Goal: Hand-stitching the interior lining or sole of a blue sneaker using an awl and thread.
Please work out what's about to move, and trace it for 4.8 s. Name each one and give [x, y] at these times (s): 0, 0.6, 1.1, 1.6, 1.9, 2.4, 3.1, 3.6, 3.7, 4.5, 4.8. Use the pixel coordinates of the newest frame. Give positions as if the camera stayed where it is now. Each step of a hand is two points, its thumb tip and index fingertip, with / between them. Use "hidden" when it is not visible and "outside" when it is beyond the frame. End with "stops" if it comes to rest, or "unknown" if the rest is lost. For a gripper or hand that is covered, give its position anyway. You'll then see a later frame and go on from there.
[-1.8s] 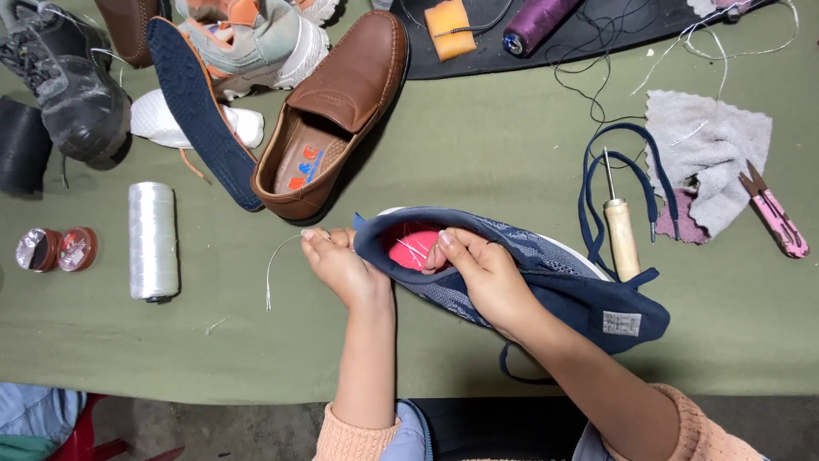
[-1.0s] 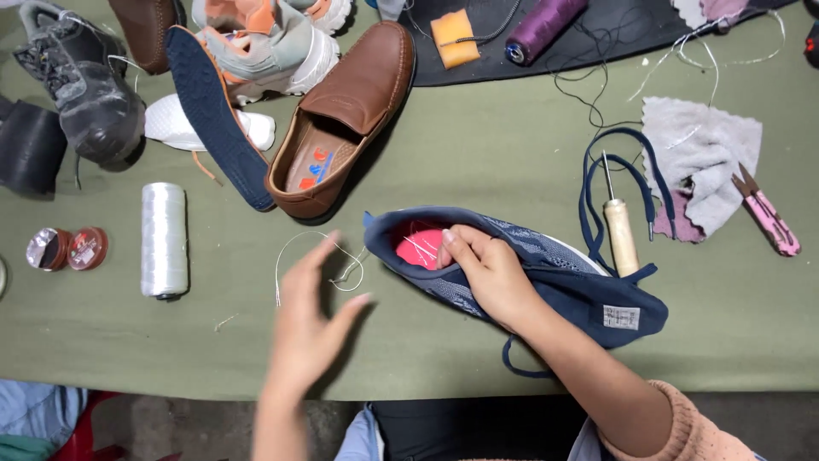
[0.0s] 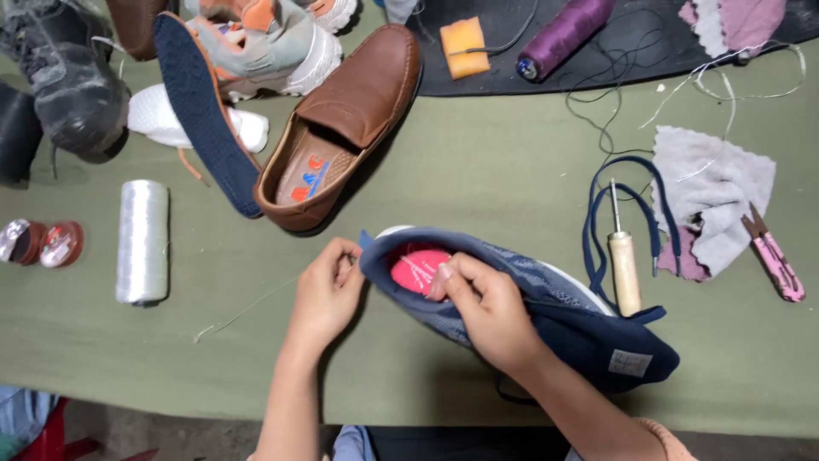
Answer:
blue knit sneaker: [518, 297] [523, 300] [511, 298] [513, 294] [510, 297] [511, 296] [510, 294] [517, 302] [525, 302] [488, 319] [483, 346]
white stitching thread: [275, 289] [276, 286] [280, 281] [281, 281] [288, 275] [290, 277] [287, 277] [274, 289] [260, 301] [226, 277] [238, 273]
left hand: [359, 262]/[363, 261] [330, 246]/[367, 255] [324, 238]/[336, 238] [323, 240]/[334, 243] [316, 215]/[350, 230] [308, 229]/[346, 235] [305, 232]/[343, 237] [301, 229]/[339, 233] [291, 238]/[338, 248] [332, 273]/[341, 241] [341, 285]/[354, 291]
right hand: [444, 267]/[434, 293] [438, 264]/[427, 283] [429, 277]/[418, 292] [437, 267]/[429, 285] [437, 267]/[426, 283] [432, 270]/[419, 284] [440, 266]/[430, 288] [456, 264]/[451, 293] [472, 264]/[466, 296] [447, 319]/[449, 346] [450, 373]/[459, 342]

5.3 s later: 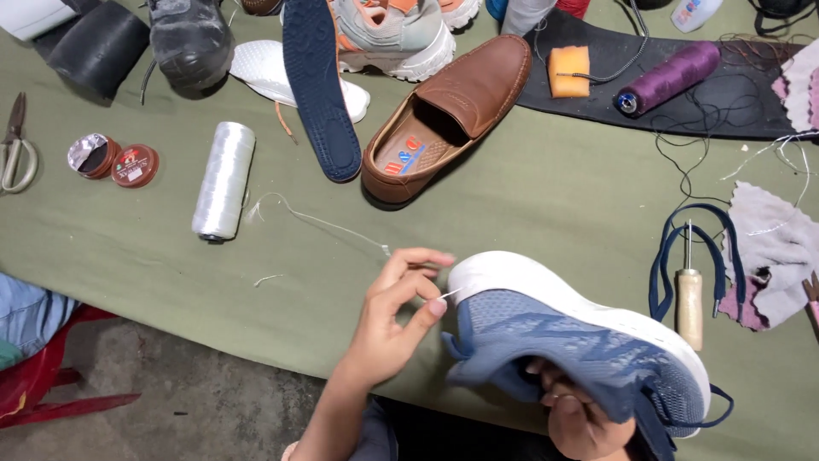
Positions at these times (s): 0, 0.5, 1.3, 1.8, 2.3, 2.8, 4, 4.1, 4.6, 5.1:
blue knit sneaker: [582, 348] [614, 315] [602, 314] [623, 317] [623, 311] [613, 312] [606, 315] [598, 314] [597, 313] [605, 311]
white stitching thread: [365, 239] [385, 246] [389, 245] [394, 243] [386, 257] [386, 257] [403, 247] [396, 256] [395, 250] [410, 244]
left hand: [441, 299]/[437, 312] [481, 218]/[486, 220] [455, 205]/[473, 225] [459, 216]/[459, 247] [260, 292]/[233, 260] [510, 253]/[487, 222] [437, 207]/[455, 226] [430, 206]/[448, 225] [439, 188]/[447, 203] [457, 174]/[458, 188]
right hand: [568, 387]/[547, 403] [586, 271]/[572, 298] [543, 263]/[533, 282] [587, 284]/[571, 308] [628, 313]/[600, 325] [537, 255]/[523, 248] [504, 257]/[505, 262] [507, 261]/[507, 267] [546, 250]/[545, 265] [538, 234]/[531, 263]

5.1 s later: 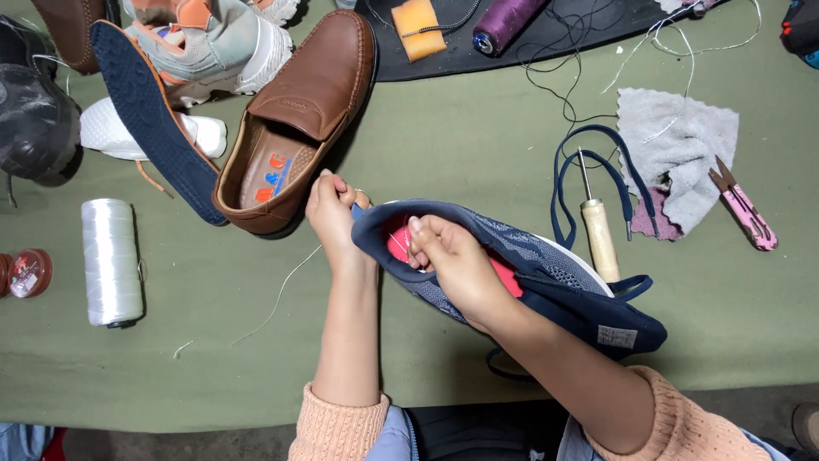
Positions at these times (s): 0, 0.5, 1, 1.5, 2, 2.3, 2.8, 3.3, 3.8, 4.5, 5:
blue knit sneaker: [509, 271] [509, 271] [506, 271] [505, 272] [508, 272] [508, 274] [499, 285] [500, 276] [488, 278] stops
white stitching thread: [297, 269] [295, 269] [296, 271] [296, 274] [288, 278] [230, 341] [230, 341] [281, 287] [250, 305] [261, 311] [242, 327]
left hand: [333, 176]/[336, 192] [324, 186]/[328, 202] [327, 191]/[328, 205] [327, 195]/[329, 210] [237, 302]/[254, 341] [166, 351]/[166, 325] [367, 303]/[325, 251] [306, 300]/[285, 296] [270, 298]/[267, 309] [267, 318]/[261, 327] [193, 382]/[191, 381]
right hand: [415, 218]/[418, 250] [410, 223]/[408, 253] [410, 227]/[411, 255] [409, 230]/[411, 257] [410, 233]/[414, 264] [405, 238]/[413, 269] [403, 257]/[405, 279] [393, 270]/[390, 266] [290, 294]/[289, 290] [296, 288]/[302, 289] [336, 269]/[312, 257]

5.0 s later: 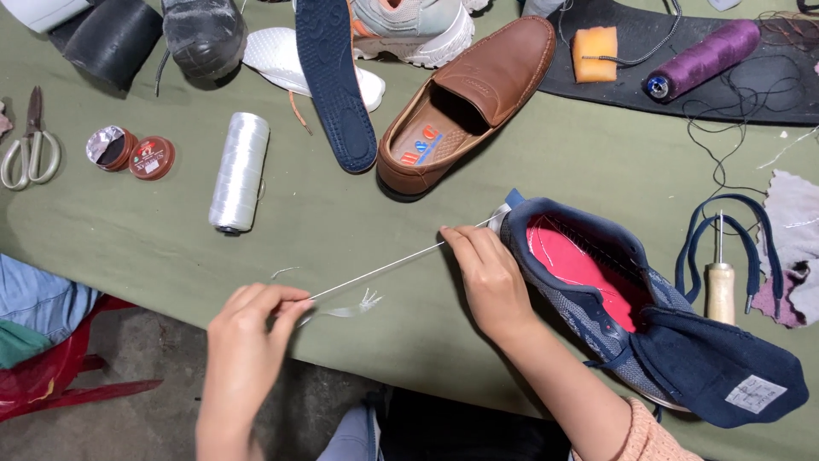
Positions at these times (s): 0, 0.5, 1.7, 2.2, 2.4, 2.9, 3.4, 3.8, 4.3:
blue knit sneaker: [627, 301] [627, 301] [638, 308] [619, 317] [612, 316] [607, 322] [636, 316] [614, 314] [634, 317]
white stitching thread: [377, 270] [343, 276] [377, 274] [377, 274] [377, 274] [367, 283] [360, 278] [384, 275] [384, 272]
left hand: [308, 305]/[305, 303] [226, 318]/[228, 318] [540, 249]/[506, 194] [503, 251]/[515, 208] [498, 253]/[519, 209] [470, 209]/[497, 212] [470, 231]/[463, 243] [457, 179]/[464, 199] [474, 157]/[479, 178]
right hand: [463, 248]/[447, 229] [467, 247]/[452, 234] [564, 312]/[548, 290] [512, 265]/[516, 239] [508, 267]/[511, 252] [495, 242]/[503, 259] [534, 241]/[524, 237] [511, 263]/[508, 263] [551, 283]/[554, 298]

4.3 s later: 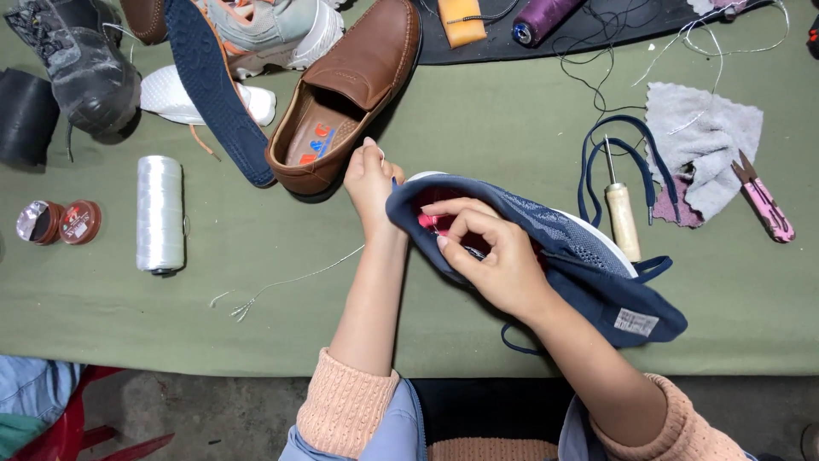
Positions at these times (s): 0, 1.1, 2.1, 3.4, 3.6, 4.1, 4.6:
blue knit sneaker: [537, 254] [543, 244] [530, 260] [517, 250] stops
wooden-handled awl: hidden hidden [723, 177] [481, 209] stops
white stitching thread: [314, 273] [357, 221] [283, 273] stops
left hand: [370, 142]/[379, 161] [337, 219]/[324, 257] [436, 175]/[431, 191] [447, 157]/[432, 174] [439, 152]/[424, 176] [436, 155]/[421, 180] [438, 159]/[425, 183]
right hand: [439, 242]/[447, 255] [497, 244]/[507, 263] [710, 190]/[734, 169] [478, 217]/[480, 187] stops

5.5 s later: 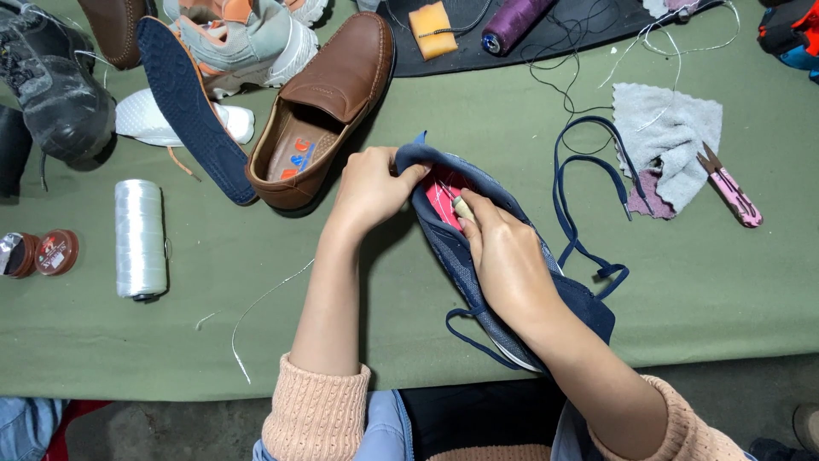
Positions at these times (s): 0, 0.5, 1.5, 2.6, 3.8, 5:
blue knit sneaker: [499, 254] [500, 254] [496, 256] [507, 282] [491, 253] [490, 253]
wooden-handled awl: [463, 209] [462, 208] [454, 210] hidden [450, 216] [446, 215]
white stitching thread: [269, 292] [269, 292] [284, 279] [299, 288] [295, 298] [296, 298]
left hand: [422, 167]/[413, 187] [422, 169]/[416, 184] [413, 170]/[418, 179] [439, 323]/[421, 243] [399, 180]/[401, 184] [393, 179]/[404, 184]
right hand: [464, 217]/[460, 191] [462, 216]/[460, 190] [465, 226]/[455, 199] [492, 293]/[504, 271] [452, 229]/[446, 199] [452, 229]/[443, 199]

